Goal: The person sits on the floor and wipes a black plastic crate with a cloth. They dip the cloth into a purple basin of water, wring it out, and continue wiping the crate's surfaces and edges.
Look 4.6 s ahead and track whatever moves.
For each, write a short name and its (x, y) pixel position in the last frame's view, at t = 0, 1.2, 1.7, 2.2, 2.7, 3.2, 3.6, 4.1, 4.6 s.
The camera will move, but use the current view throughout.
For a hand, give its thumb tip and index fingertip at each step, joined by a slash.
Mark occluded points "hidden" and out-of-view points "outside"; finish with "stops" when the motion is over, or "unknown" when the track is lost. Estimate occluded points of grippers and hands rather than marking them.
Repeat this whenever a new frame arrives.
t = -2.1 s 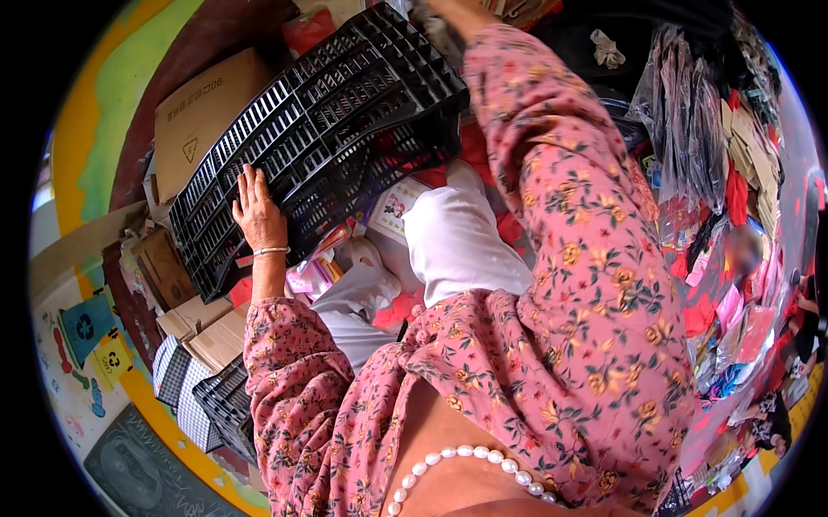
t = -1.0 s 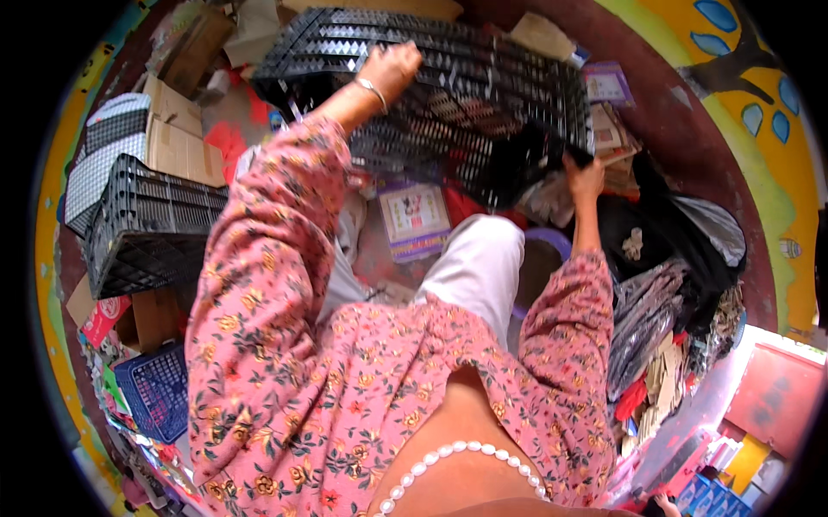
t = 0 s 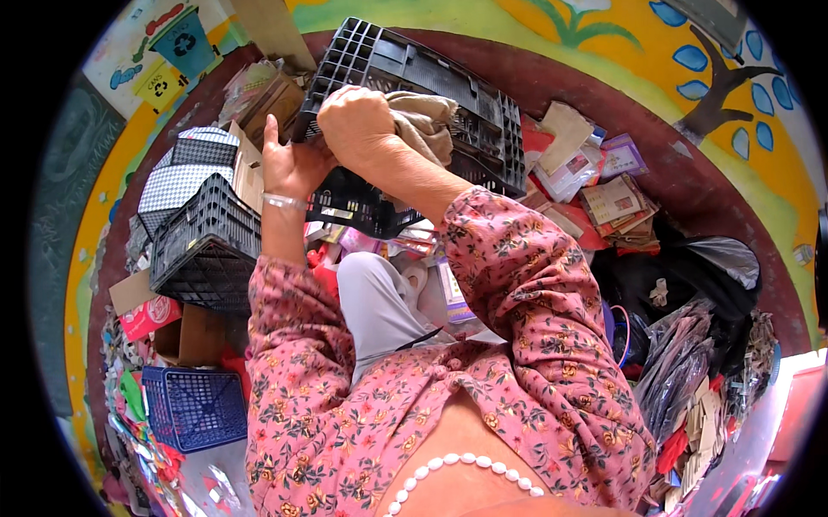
black plastic crate: (420, 123) (354, 133) (345, 139) (396, 176) (463, 167) (512, 160) (506, 159) (493, 154) (498, 156)
beige cloth: (422, 123) (485, 196) (491, 205) (514, 212) (612, 187) (608, 247) (639, 149) (525, 114) (482, 87)
left hand: (276, 119)/(322, 118) (228, 160)/(231, 150) (198, 173)/(232, 133) (291, 65)/(294, 56) unknown
right hand: (341, 114)/(349, 99) (475, 133)/(471, 149) (466, 155)/(464, 160) (511, 160)/(507, 160) (597, 128)/(599, 136) (605, 200)/(606, 199) (657, 106)/(656, 109) (509, 102)/(527, 91) (486, 73)/(485, 59)

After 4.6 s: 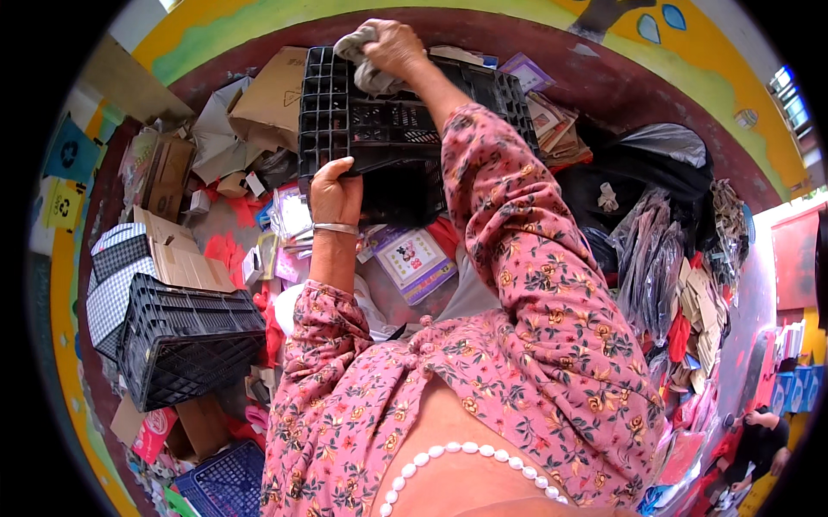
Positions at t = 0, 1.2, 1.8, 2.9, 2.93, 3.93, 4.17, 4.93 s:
black plastic crate: (408, 129) (388, 137) (399, 140) (409, 142) (410, 143) (416, 136) (413, 133) (393, 141)
beige cloth: (367, 62) (423, 62) (338, 78) (411, 67) (398, 69) (451, 94) (449, 94) (407, 54)
left hand: (348, 156)/(347, 150) (372, 158)/(375, 157) (372, 179)/(372, 175) (361, 167)/(358, 165) (361, 166)/(357, 163) (357, 161)/(353, 157) (362, 166)/(360, 156) (384, 177)/(387, 176)
right hand: (368, 46)/(363, 32) (398, 41)/(386, 34) (346, 75)/(333, 68) (393, 49)/(392, 40) (369, 60)/(368, 51) (365, 84)/(367, 70) (368, 84)/(373, 72) (339, 51)/(343, 45)

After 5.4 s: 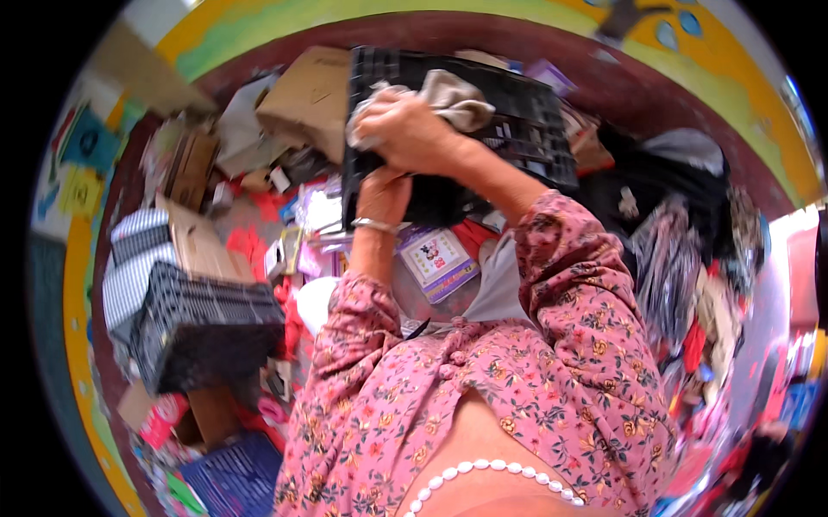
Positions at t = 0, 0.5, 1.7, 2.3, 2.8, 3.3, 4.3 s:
black plastic crate: (455, 136) (474, 142) (463, 145) (446, 142) (435, 134) (439, 140) (430, 144)
beige cloth: (433, 103) (436, 111) (435, 134) (488, 86) (463, 59) (451, 76) (448, 72)
left hand: (400, 168)/(401, 158) (393, 192)/(396, 169) (359, 72)/(333, 58) (359, 76)/(337, 57) (364, 72)/(340, 59) (368, 70)/(344, 55) (358, 74)/(333, 60)
right hand: (378, 137)/(368, 131) (358, 154)/(355, 143) (401, 201)/(399, 190) (440, 76)/(434, 66) (457, 43)/(453, 31) (392, 49)/(404, 52) (435, 8)/(423, 2)

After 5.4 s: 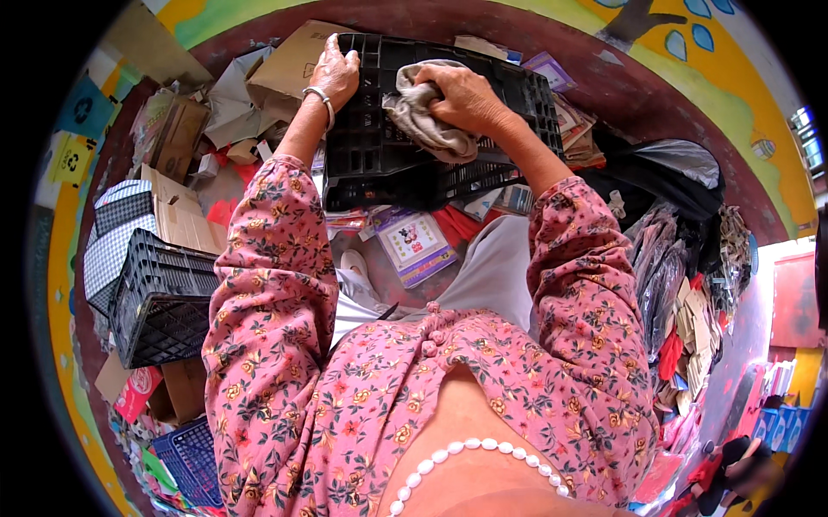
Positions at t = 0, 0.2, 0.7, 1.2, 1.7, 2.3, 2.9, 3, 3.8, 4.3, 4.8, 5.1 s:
beige cloth: (424, 114) (464, 113) (426, 109) (424, 101) (425, 106) (430, 112) (431, 118) (433, 116) (455, 116) stops
right hand: (433, 98)/(424, 81) (513, 68)/(507, 55) (392, 106)/(396, 73) (387, 58)/(387, 38) (395, 51)/(399, 42) (459, 64)/(453, 54) (439, 68)/(478, 56) (445, 71)/(477, 60) (504, 69)/(513, 59) (499, 96)/(504, 101) (491, 74)/(498, 77) (497, 74)/(501, 80)

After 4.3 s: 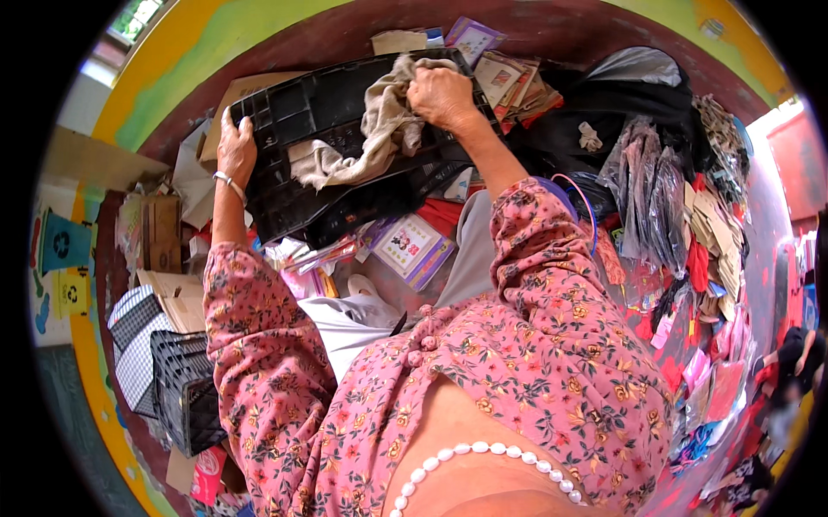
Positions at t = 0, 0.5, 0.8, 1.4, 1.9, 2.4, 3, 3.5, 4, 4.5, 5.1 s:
beige cloth: (378, 127) (373, 126) (371, 124) (355, 126) (344, 137) (351, 137) (358, 130) (339, 110) (386, 126) (345, 116) (378, 86)
left hand: (246, 117)/(225, 108) (246, 111)/(225, 103) (251, 112)/(230, 103) (247, 115)/(235, 107) (250, 123)/(231, 107) (249, 115)/(228, 106) (257, 112)/(236, 102) (250, 108)/(232, 100) (254, 108)/(232, 100) (248, 106)/(229, 99) (250, 94)/(243, 85)
right hand: (411, 85)/(420, 86) (395, 66)/(406, 65) (396, 66)/(406, 69) (343, 75)/(349, 64) (316, 90)/(306, 83) (367, 101)/(339, 96) (345, 79)/(344, 72) (277, 95)/(273, 84) (388, 101)/(374, 88) (299, 145)/(289, 126) (376, 83)/(370, 65)

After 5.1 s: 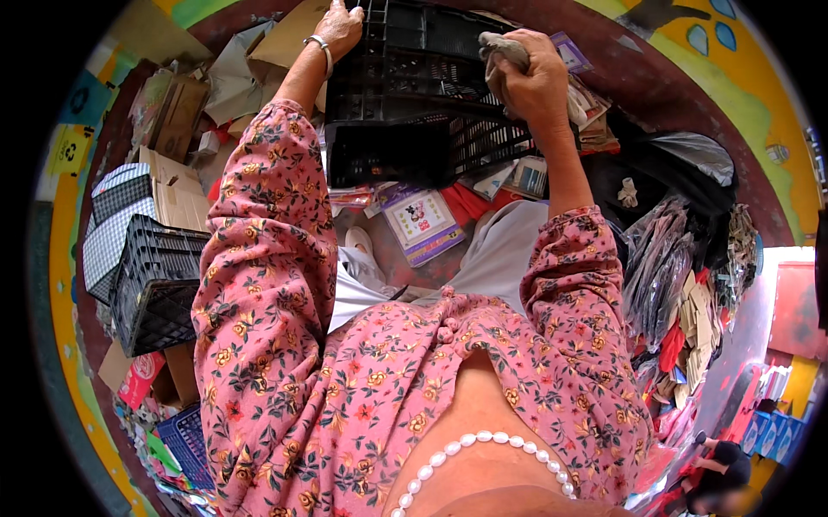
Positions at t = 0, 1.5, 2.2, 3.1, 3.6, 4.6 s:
beige cloth: (502, 62) (492, 95) (529, 114) (509, 115) (520, 144) (517, 119)
right hand: (502, 59)/(505, 40) (465, 62)/(455, 46) (529, 85)/(518, 69) (484, 87)/(474, 71) (524, 90)/(520, 81) (471, 55)/(471, 44)

